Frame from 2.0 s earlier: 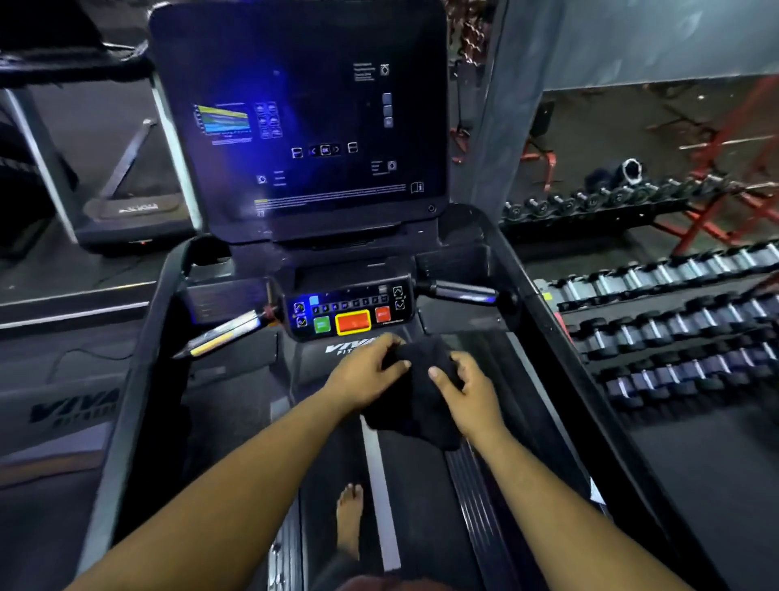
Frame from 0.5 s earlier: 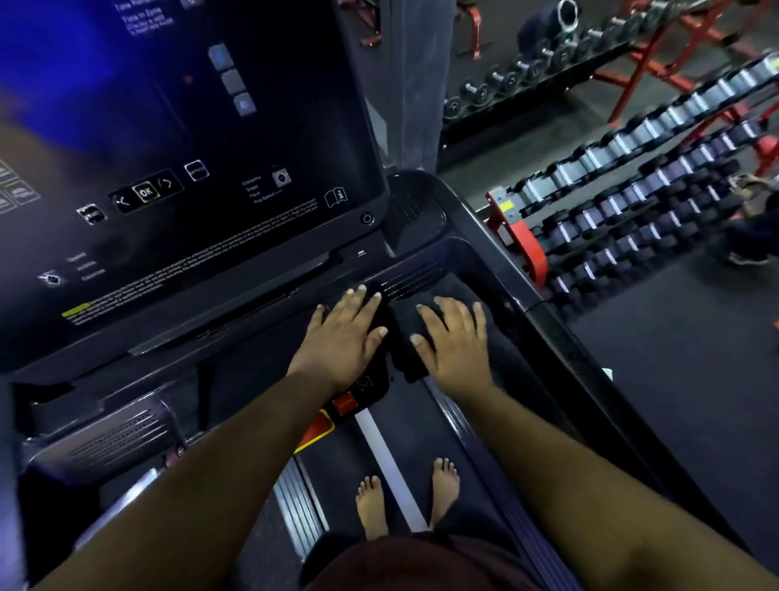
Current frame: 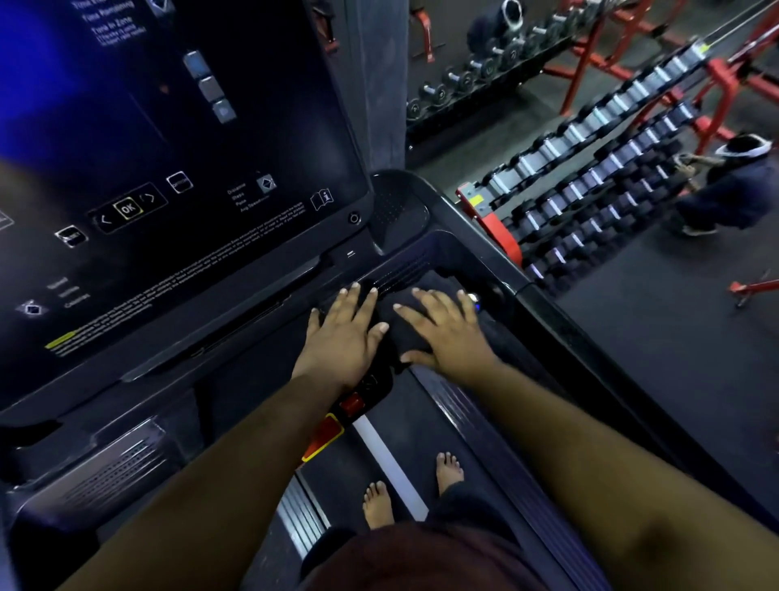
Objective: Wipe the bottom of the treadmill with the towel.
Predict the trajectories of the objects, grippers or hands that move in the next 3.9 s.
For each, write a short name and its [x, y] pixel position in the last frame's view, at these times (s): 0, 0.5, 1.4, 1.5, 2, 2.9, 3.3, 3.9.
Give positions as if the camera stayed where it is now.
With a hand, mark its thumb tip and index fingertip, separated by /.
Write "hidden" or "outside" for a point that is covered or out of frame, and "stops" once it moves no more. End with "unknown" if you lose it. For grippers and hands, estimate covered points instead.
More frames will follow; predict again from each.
dark towel: [421, 322] [424, 342] outside outside [770, 548] [541, 321] [554, 334] [538, 330]
left hand: [381, 323]/[370, 288] [386, 331]/[369, 293] outside/[778, 565] outside [712, 530]/[678, 475] [487, 347]/[489, 301] [476, 351]/[485, 305] [484, 349]/[493, 299]
right hand: [403, 350]/[407, 304] [421, 354]/[409, 323] outside outside [751, 561]/[762, 504] [532, 335]/[522, 291] [547, 369]/[526, 338] [537, 350]/[509, 306]

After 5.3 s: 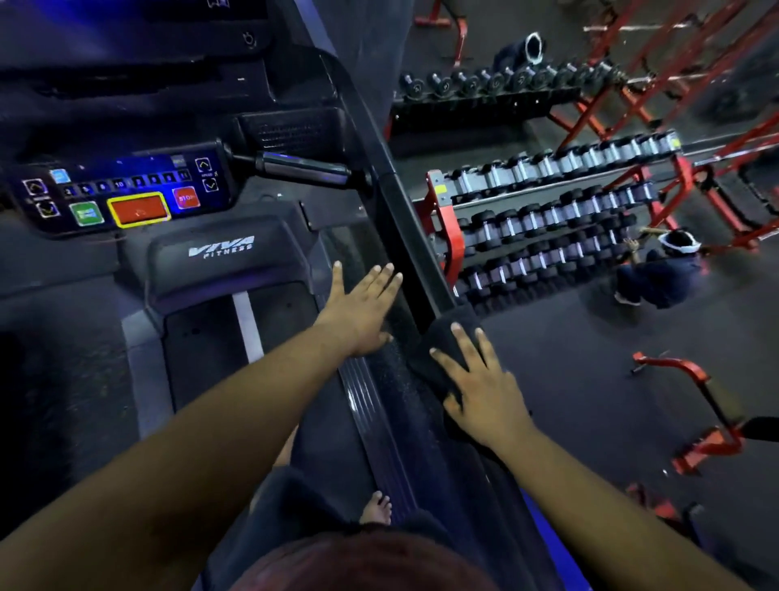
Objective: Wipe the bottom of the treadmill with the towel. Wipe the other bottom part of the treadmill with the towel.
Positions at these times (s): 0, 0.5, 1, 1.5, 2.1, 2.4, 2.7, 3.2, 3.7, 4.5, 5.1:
dark towel: [453, 356] [475, 402] [480, 442] [504, 455] [526, 435] [538, 403] [541, 394] [577, 423] [580, 456] [525, 426] [481, 367]
left hand: [389, 331]/[395, 267] [411, 372]/[412, 312] [425, 387]/[449, 343] [462, 439]/[456, 394] [503, 429]/[508, 412] [532, 387]/[517, 368] [557, 381]/[529, 353] [600, 431]/[560, 424] [600, 454]/[589, 451] [519, 435]/[511, 422] [519, 390]/[465, 364]
right hand: [449, 392]/[433, 345] [463, 443]/[447, 408] [476, 453]/[484, 403] [505, 479]/[499, 434] [534, 436]/[537, 392] [531, 406]/[547, 347] [553, 354]/[542, 327] [580, 391]/[585, 373] [585, 423]/[573, 385] [518, 442]/[495, 388] [491, 360]/[471, 317]

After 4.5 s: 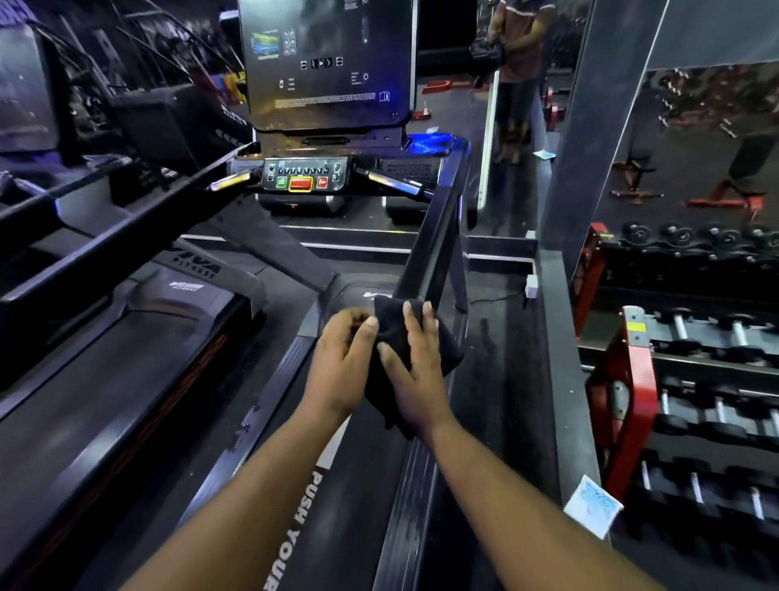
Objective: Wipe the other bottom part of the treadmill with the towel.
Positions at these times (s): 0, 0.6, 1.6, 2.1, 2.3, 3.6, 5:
dark towel: [408, 351] [418, 310] [421, 288] [438, 286] [446, 280] [449, 211] [414, 315]
left hand: [373, 320]/[381, 318] [408, 298]/[388, 278] [421, 302]/[396, 276] [432, 300]/[402, 276] [439, 265]/[405, 249] [457, 242]/[425, 224] [408, 324]/[358, 306]
right hand: [381, 345]/[400, 305] [419, 292]/[434, 269] [423, 274]/[440, 253] [439, 276]/[435, 272] [419, 269]/[438, 243] [445, 216]/[459, 204] [393, 315]/[382, 300]

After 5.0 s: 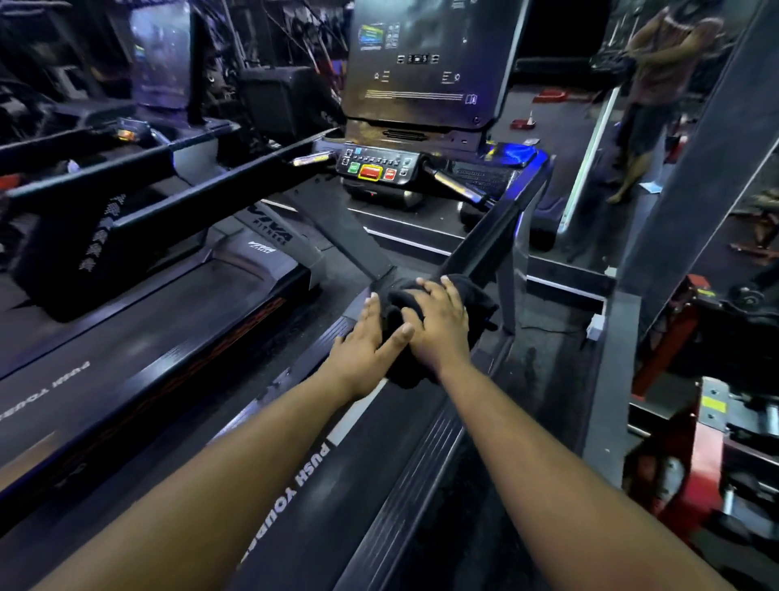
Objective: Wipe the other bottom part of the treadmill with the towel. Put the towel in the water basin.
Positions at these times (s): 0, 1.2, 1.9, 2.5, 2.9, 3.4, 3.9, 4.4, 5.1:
dark towel: [426, 319] outside hidden hidden hidden hidden hidden hidden hidden
left hand: [408, 325]/[374, 297] outside unknown
right hand: [403, 313]/[400, 298] outside unknown

